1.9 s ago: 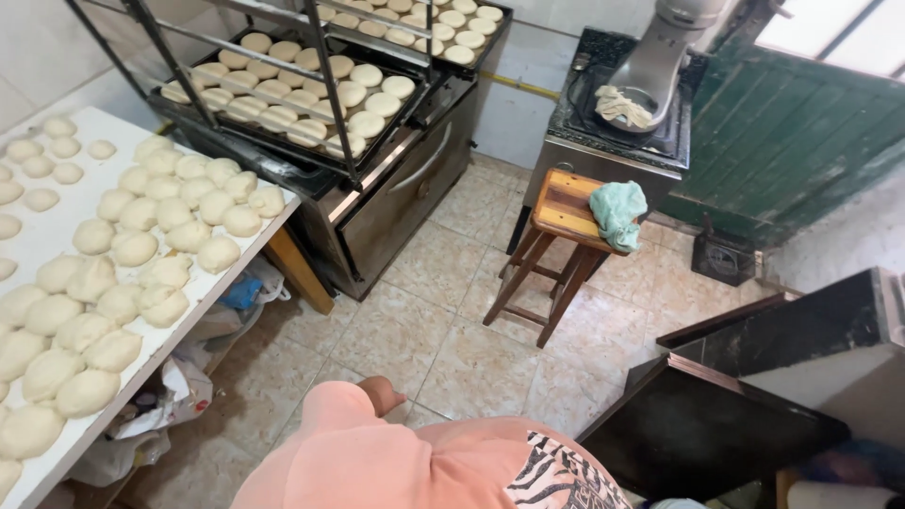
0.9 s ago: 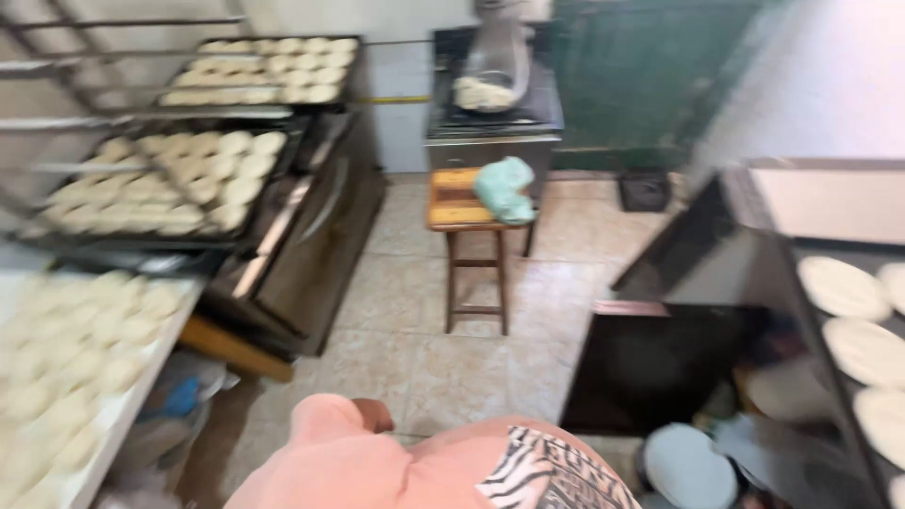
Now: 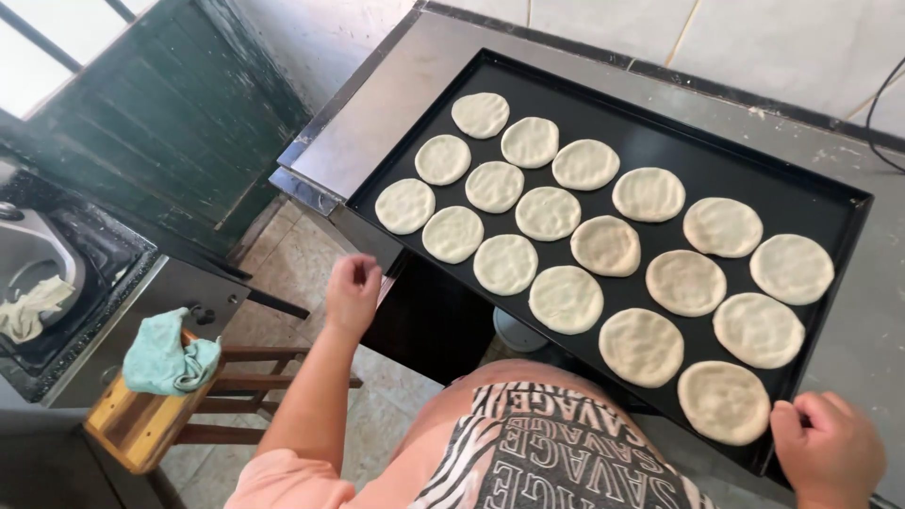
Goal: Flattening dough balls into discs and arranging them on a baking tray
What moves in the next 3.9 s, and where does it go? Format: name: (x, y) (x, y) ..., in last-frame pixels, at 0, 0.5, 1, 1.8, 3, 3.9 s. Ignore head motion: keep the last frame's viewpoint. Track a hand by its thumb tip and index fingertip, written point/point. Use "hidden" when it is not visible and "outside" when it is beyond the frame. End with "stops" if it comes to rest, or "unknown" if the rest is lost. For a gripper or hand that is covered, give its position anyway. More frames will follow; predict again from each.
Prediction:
small oval dough disc: (481, 115) (481, 115) (481, 115) (464, 109) (455, 88) (481, 73)
left hand: (374, 270)/(371, 267) (393, 171)/(395, 158) (462, 97)/(468, 84) (472, 99)/(477, 93) (461, 93)/(469, 67) (484, 67)/(485, 51)
right hand: (792, 411)/(801, 432) (807, 413)/(802, 437) (825, 406)/(821, 428) (798, 383)/(796, 401) (794, 375)/(792, 395) (793, 376)/(789, 397)

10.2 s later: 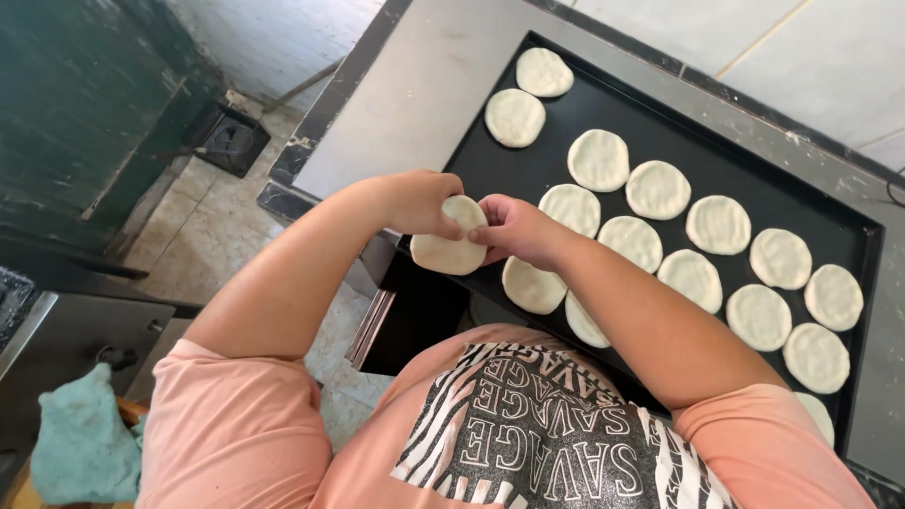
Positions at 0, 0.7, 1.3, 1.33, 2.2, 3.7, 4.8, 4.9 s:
flat round dough disc: (534, 284) (534, 284) (531, 280) (532, 279) (500, 179) (483, 173) stops
left hand: (459, 238)/(457, 202) (438, 221)/(472, 204) (497, 225)/(489, 209) (504, 244)/(492, 223) (493, 176)/(493, 152) (420, 150)/(413, 142) (430, 158)/(412, 148) (431, 158)/(412, 147)
right hand: (464, 238)/(470, 222) (477, 237)/(488, 217) (535, 276)/(531, 247) (534, 275)/(533, 249) (504, 176)/(509, 157) (470, 198)/(478, 150) (583, 197)/(595, 188) (579, 211)/(593, 197)

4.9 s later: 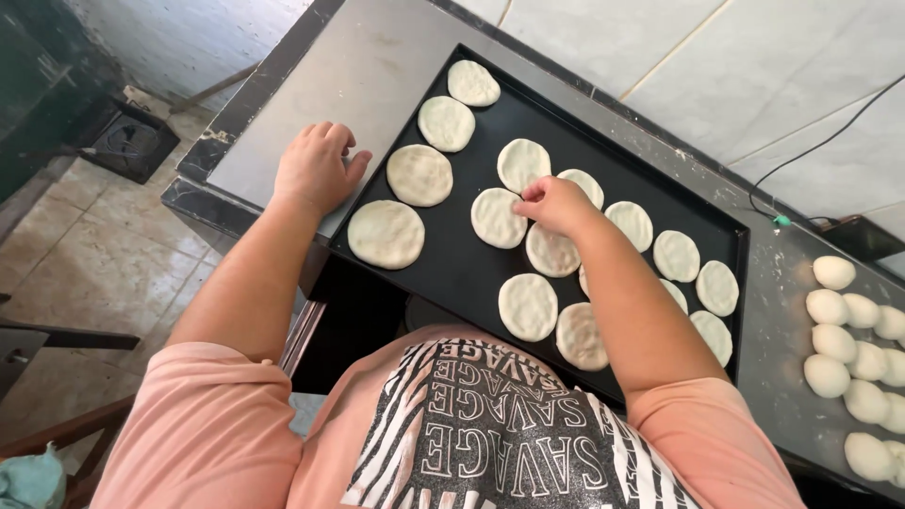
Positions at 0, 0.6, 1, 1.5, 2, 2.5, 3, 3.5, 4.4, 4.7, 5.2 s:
flat round dough disc: (499, 218) (485, 230) (486, 231) (445, 277) (452, 273) stops
flat round dough disc: (523, 164) (523, 164) (523, 164) (523, 164) (523, 164) (523, 164) (528, 167) (528, 168) (482, 212) stops
right hand: (512, 215)/(524, 202) (498, 210)/(506, 209) (487, 234)/(495, 215) (445, 276)/(444, 255) (462, 269)/(452, 254) (498, 211)/(500, 186) (532, 168)/(541, 153) (514, 175)/(521, 156) (479, 202)/(483, 185) (477, 198)/(488, 177) (486, 205)/(489, 180)

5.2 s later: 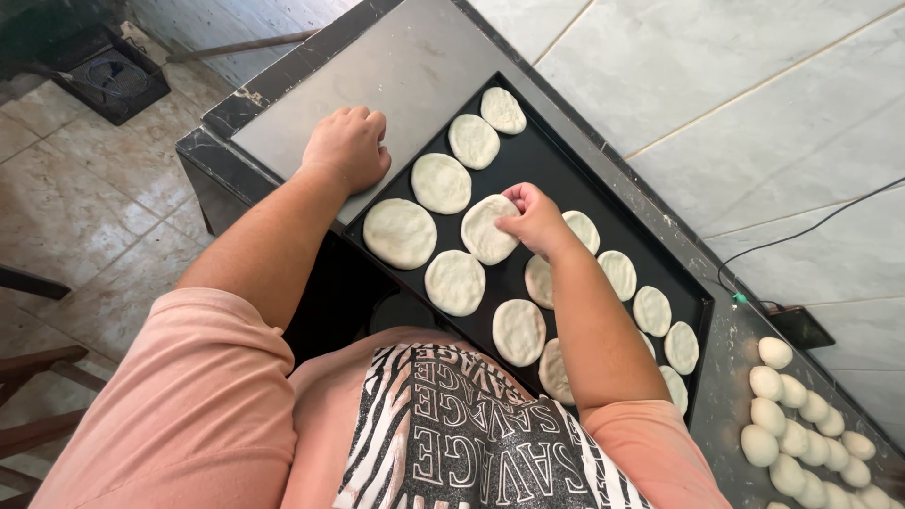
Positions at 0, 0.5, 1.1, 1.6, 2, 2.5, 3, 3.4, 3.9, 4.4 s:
flat round dough disc: (580, 232) (580, 232) (580, 232) (580, 232) (580, 232) (580, 232) (580, 232) (561, 226) (579, 231) (580, 213)
left hand: (383, 153)/(374, 141) (382, 152)/(372, 141) (381, 152)/(372, 142) (381, 152)/(371, 140) (382, 154)/(370, 143) (394, 121)/(386, 118) (575, 230)/(568, 205) (571, 232)/(552, 200) (583, 240)/(572, 213) (576, 216)/(587, 200)
right hand: (497, 225)/(504, 202) (490, 214)/(491, 189) (495, 217)/(497, 194) (500, 229)/(501, 195) (454, 277)/(476, 212) (728, 385)/(729, 332) (696, 417)/(698, 416) stops

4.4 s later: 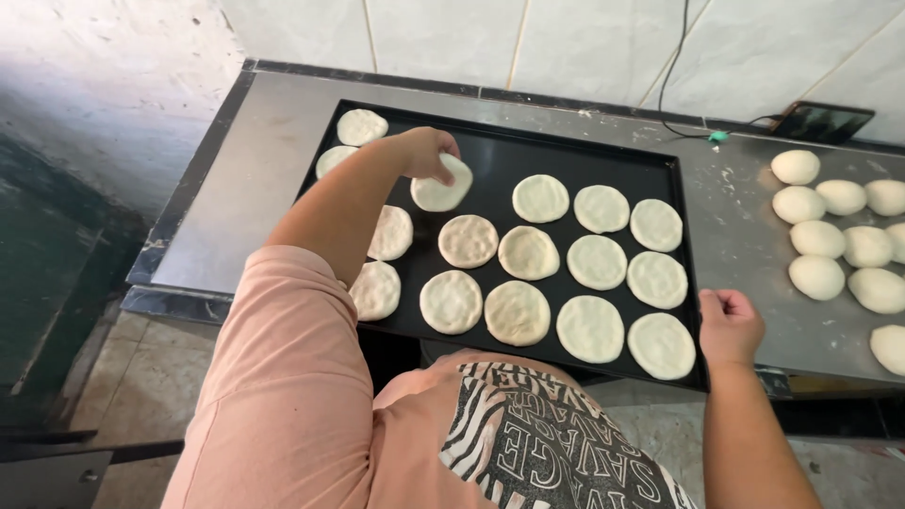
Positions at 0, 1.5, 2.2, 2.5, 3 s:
flat round dough disc: (440, 184) (394, 177) stops
flat round dough disc: (468, 240) (468, 240) (466, 246) (464, 245) (443, 207)
left hand: (449, 185)/(456, 165) (408, 173)/(417, 167) (468, 243)/(463, 230) (470, 256)/(472, 222) (450, 202)/(459, 186)

